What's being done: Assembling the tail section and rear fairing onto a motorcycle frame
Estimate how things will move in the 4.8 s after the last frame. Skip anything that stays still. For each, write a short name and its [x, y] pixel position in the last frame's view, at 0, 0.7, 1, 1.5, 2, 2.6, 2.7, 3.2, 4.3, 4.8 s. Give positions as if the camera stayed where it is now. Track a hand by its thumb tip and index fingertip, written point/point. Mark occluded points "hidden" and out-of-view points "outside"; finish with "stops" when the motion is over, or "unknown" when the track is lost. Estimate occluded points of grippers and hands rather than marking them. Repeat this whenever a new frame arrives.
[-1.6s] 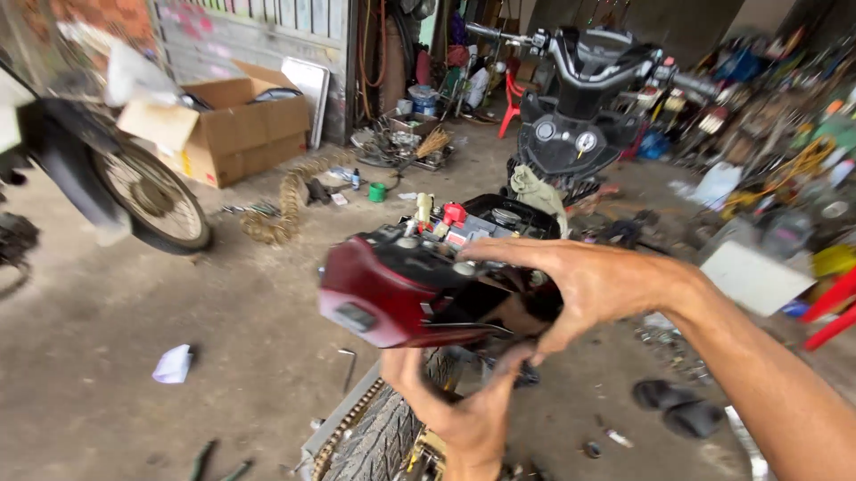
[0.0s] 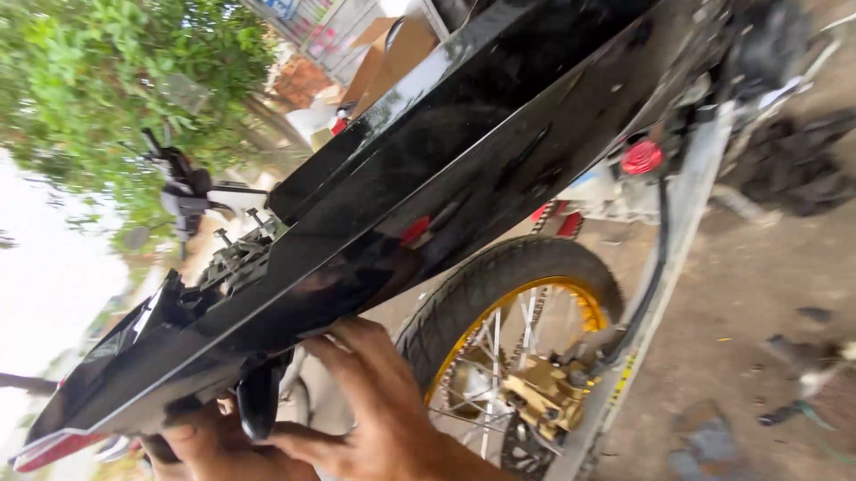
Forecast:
glossy black rear side fairing: [455, 194] [458, 170] [425, 181] [411, 195] [384, 217] [295, 247] [283, 227] [258, 317] [331, 256] [362, 245]
right hand: [268, 420]/[304, 337] [288, 333]/[297, 309] [285, 343]/[285, 335] [216, 352]/[260, 341] [239, 388]/[273, 340] [333, 340]/[299, 280] [355, 305]/[256, 216] [312, 302]/[267, 227] [390, 243]/[354, 205] [448, 255]/[394, 144]

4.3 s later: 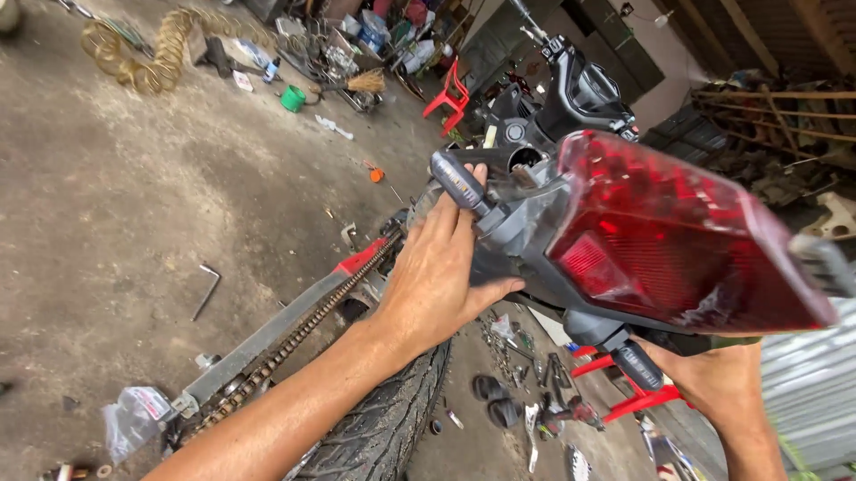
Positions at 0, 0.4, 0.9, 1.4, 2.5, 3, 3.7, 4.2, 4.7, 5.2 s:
glossy black rear side fairing: [685, 342] [705, 357] [716, 354] [711, 351] [665, 333] [596, 296] [472, 230] [477, 246] stops
left hand: [526, 286]/[477, 169] [509, 277]/[473, 163] [507, 278]/[477, 161] [489, 265]/[453, 181] [487, 234]/[496, 145] [485, 431]/[501, 355] [482, 326]/[473, 309] [504, 301]/[506, 288] [509, 301]/[498, 302] [507, 299]/[493, 300]
right hand: [631, 332]/[653, 311] [680, 371]/[699, 329] [671, 371]/[742, 334] [695, 375]/[736, 339] [575, 333]/[589, 317] [586, 327]/[636, 295] [543, 320]/[564, 318] [487, 301]/[479, 302] [486, 299]/[475, 288] [491, 297]/[479, 287]

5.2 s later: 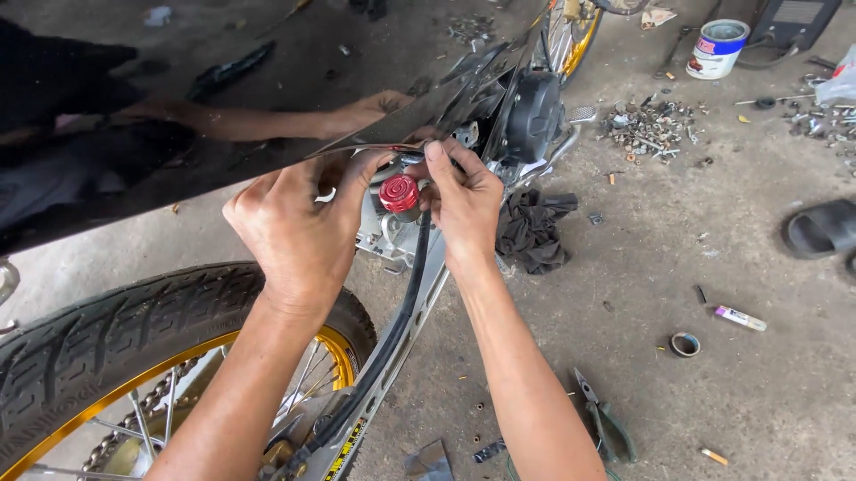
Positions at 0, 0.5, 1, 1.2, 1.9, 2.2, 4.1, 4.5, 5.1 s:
glossy black rear side fairing: [214, 100] [195, 95] outside outside outside outside hidden hidden outside
left hand: [386, 149]/[345, 180] [386, 152]/[345, 168] [389, 258]/[362, 246] outside/[295, 408] outside outside unknown
right hand: [430, 148]/[430, 138] [431, 154]/[430, 147] [490, 139]/[491, 135] [368, 134]/[433, 80] unknown

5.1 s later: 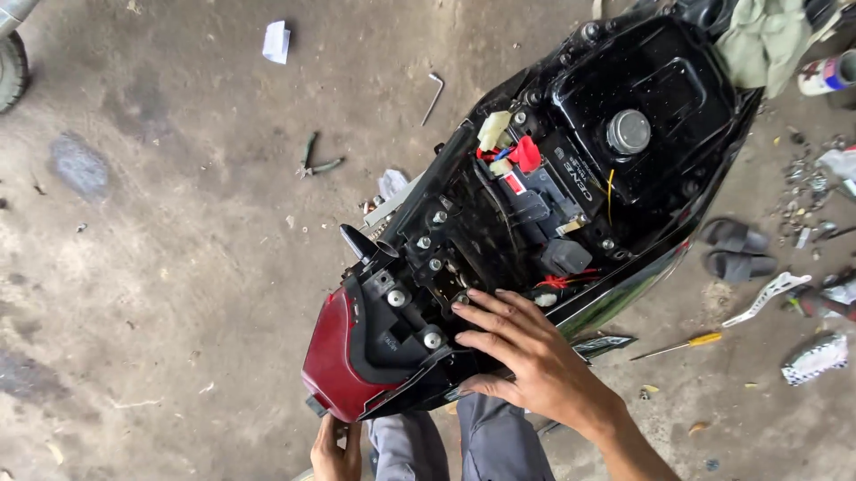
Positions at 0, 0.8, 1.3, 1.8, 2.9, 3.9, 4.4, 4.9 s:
glossy black rear side fairing: [602, 305] [600, 304] [618, 300] [615, 305] [615, 296] [632, 306] [587, 315] [547, 309]
left hand: [355, 421]/[349, 417] [442, 404]/[411, 378] [442, 398]/[407, 383] [433, 393]/[403, 386] [419, 385]/[400, 380] unknown
right hand: [456, 388]/[453, 338] [466, 389]/[467, 348] [468, 393]/[473, 353] [462, 391]/[484, 375] [457, 383]/[493, 378] [505, 400]/[519, 414] [471, 409]/[479, 408] [439, 385]/[448, 376]

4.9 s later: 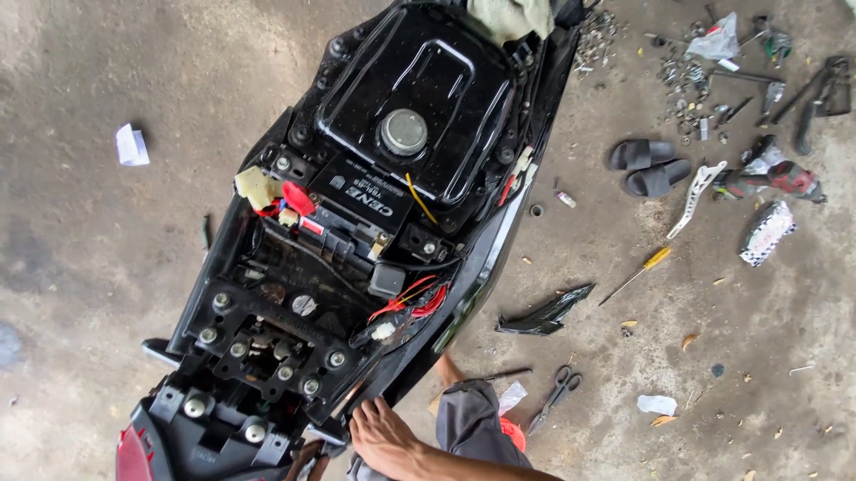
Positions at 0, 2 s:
glossy black rear side fairing: [455, 307] [436, 304]
left hand: [325, 455]/[322, 441] [310, 459]/[314, 462]
right hand: [355, 437]/[367, 421] [531, 417]/[530, 409]

